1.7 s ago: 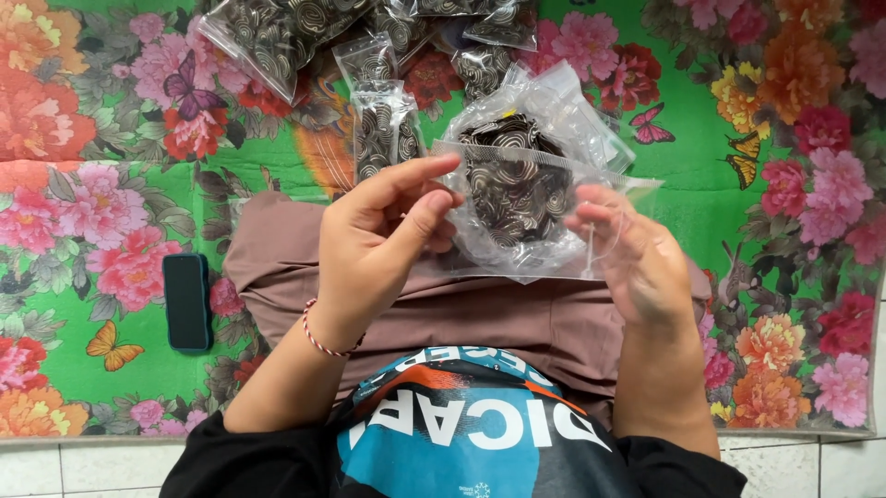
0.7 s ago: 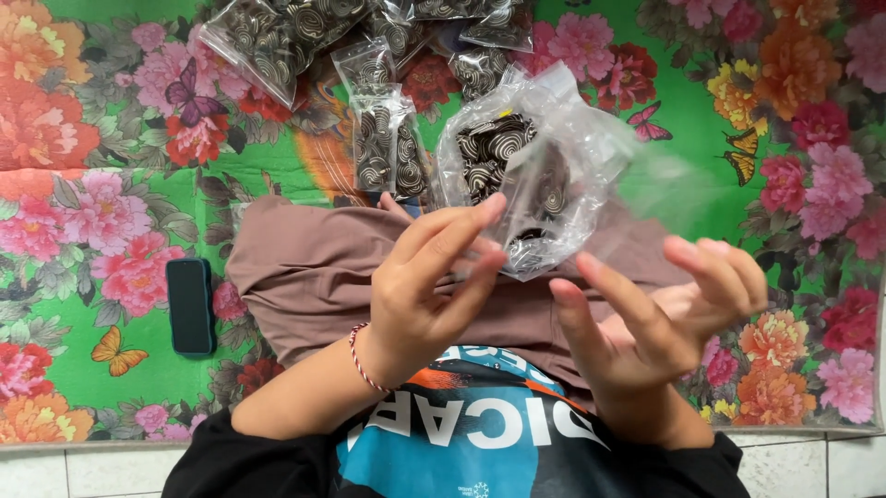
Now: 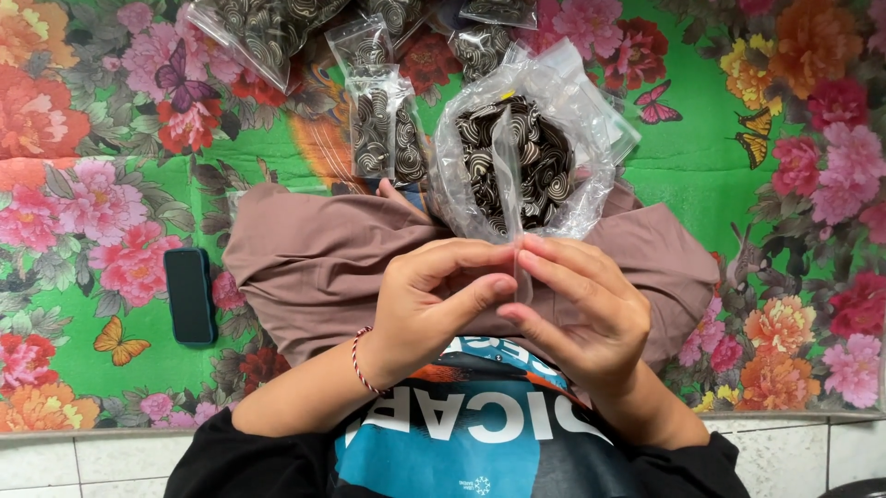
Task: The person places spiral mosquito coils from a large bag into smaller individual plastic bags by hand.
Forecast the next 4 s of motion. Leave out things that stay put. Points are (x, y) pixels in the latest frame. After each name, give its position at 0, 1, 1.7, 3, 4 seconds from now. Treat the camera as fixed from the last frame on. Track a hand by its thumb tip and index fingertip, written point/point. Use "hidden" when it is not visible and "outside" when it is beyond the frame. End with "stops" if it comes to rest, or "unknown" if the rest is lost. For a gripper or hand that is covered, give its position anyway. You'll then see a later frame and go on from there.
small empty clear plastic bag: (509, 201) (478, 222) (478, 217) (478, 186) (515, 218)
left hand: (508, 285)/(511, 258) (510, 290)/(504, 281) (509, 287)/(500, 282) (463, 278)/(458, 292) (456, 306)/(451, 322)
right hand: (504, 308)/(525, 259) (512, 304)/(521, 275) (506, 306)/(516, 271) (543, 282)/(547, 253) (588, 187)/(604, 191)

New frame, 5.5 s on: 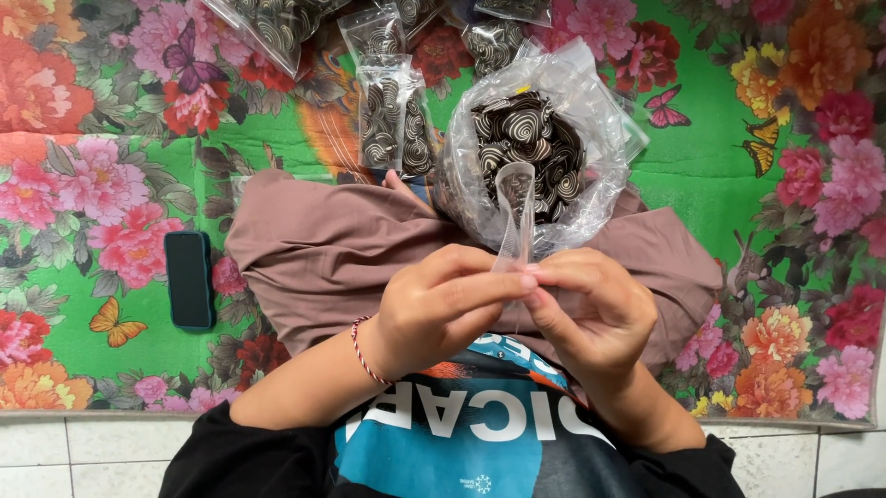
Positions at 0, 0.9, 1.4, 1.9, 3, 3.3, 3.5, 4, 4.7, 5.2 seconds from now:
small empty clear plastic bag: (515, 228) (498, 236) (495, 222) (497, 223) (504, 225) (514, 232) (496, 227) (492, 224) (546, 227) (559, 218)
left hand: (504, 282)/(531, 285) (503, 277)/(516, 265) (511, 242)/(535, 233) (512, 255)/(525, 240) (512, 272)/(542, 263) (521, 273)/(529, 262) (528, 267)/(535, 256) (528, 267)/(537, 257) (437, 205)/(434, 179) (448, 202)/(437, 202)
right hand: (525, 285)/(533, 275) (519, 273)/(537, 249) (527, 257)/(536, 235) (534, 261)/(537, 242) (534, 276)/(558, 249) (538, 269)/(568, 267) (558, 236)/(538, 227) (545, 268)/(506, 237) (597, 245)/(602, 242) (633, 216)/(634, 204)

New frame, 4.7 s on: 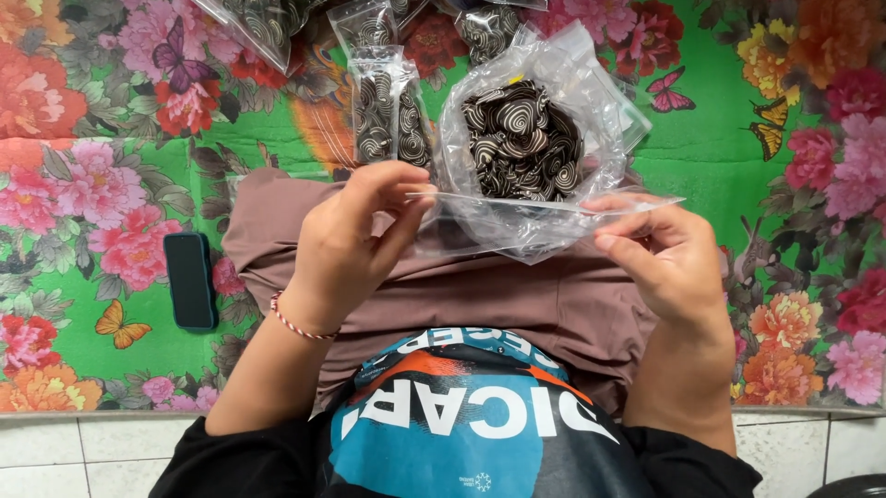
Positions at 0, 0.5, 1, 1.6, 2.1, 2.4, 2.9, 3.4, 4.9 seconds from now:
small empty clear plastic bag: (540, 221) (553, 212) (552, 218) (542, 222) (542, 225) (530, 222) (493, 215) (482, 213) (500, 238)
left hand: (426, 202)/(421, 176) (437, 200)/(424, 200) (455, 202)/(437, 181) (429, 201)/(433, 201) (429, 200)/(435, 193) (411, 193)/(415, 186) (431, 232)/(409, 204) (395, 168)/(397, 175) (434, 233)/(394, 194)
right hand: (595, 238)/(600, 235) (630, 208)/(631, 196) (617, 232)/(608, 209) (627, 255)/(630, 218) (610, 259)/(590, 259) (608, 279)/(587, 274) (555, 286)/(532, 259) (537, 288)/(517, 256) (597, 312)/(543, 282)

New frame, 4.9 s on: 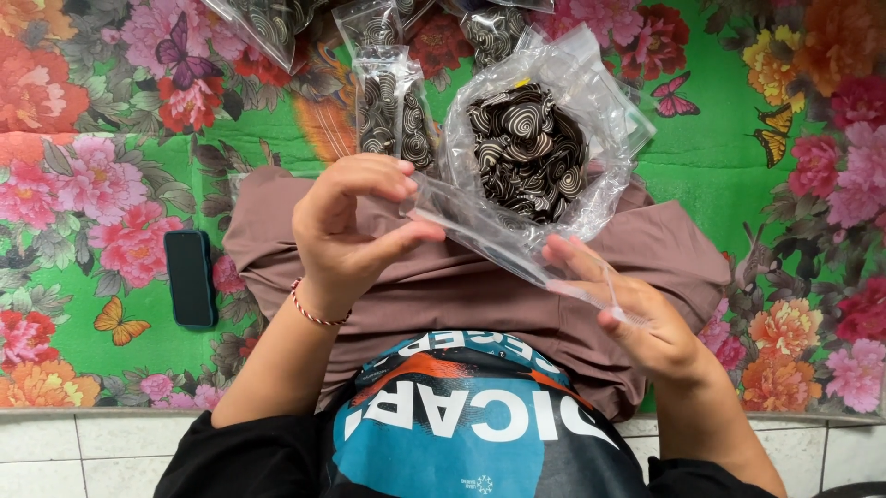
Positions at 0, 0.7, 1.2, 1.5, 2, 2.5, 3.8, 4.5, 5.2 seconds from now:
small empty clear plastic bag: (505, 242) (509, 239) (505, 237) (512, 239) (538, 261) (555, 239) (473, 237) (456, 271) (500, 224)
left hand: (440, 237)/(400, 197) (427, 258)/(414, 207) (418, 205)/(404, 217) (419, 210)/(412, 210) (453, 252)/(432, 223) (453, 228)/(439, 225) (479, 238)/(471, 167) (519, 303)/(473, 236) (570, 312)/(560, 210)
right hand: (601, 318)/(547, 286) (560, 336)/(536, 289) (544, 334)/(524, 289) (545, 363)/(530, 290) (703, 358)/(604, 313) (699, 347)/(607, 262) (505, 376)/(499, 298) (611, 308)/(596, 299) (572, 283)/(577, 280)

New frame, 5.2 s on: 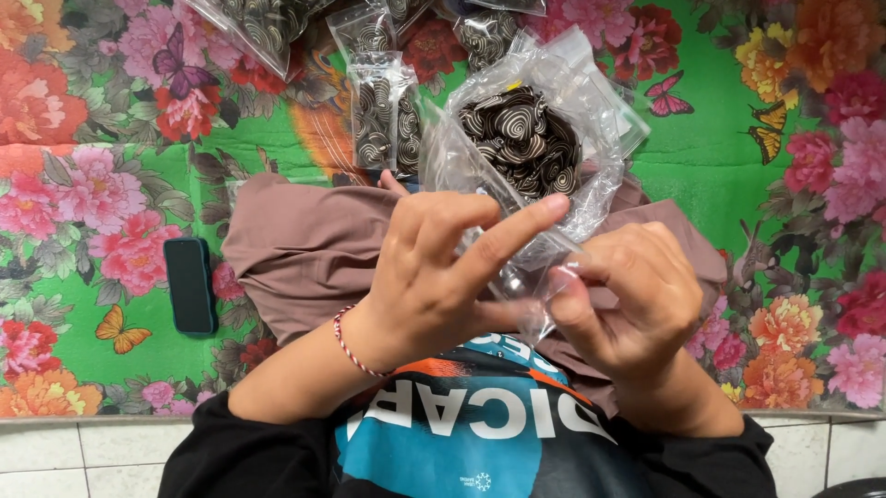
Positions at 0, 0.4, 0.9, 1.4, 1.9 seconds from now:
small empty clear plastic bag: (491, 221) (481, 188) (478, 173) (466, 202) (480, 211)
left hand: (562, 306)/(549, 205) (511, 270)/(498, 243) (484, 278)/(484, 271) (384, 274)/(391, 274) (395, 268)/(405, 269)
right hand: (562, 277)/(568, 275) (534, 275)/(539, 269) (534, 300)/(534, 290) (562, 184)/(577, 132) (564, 176)/(575, 125)

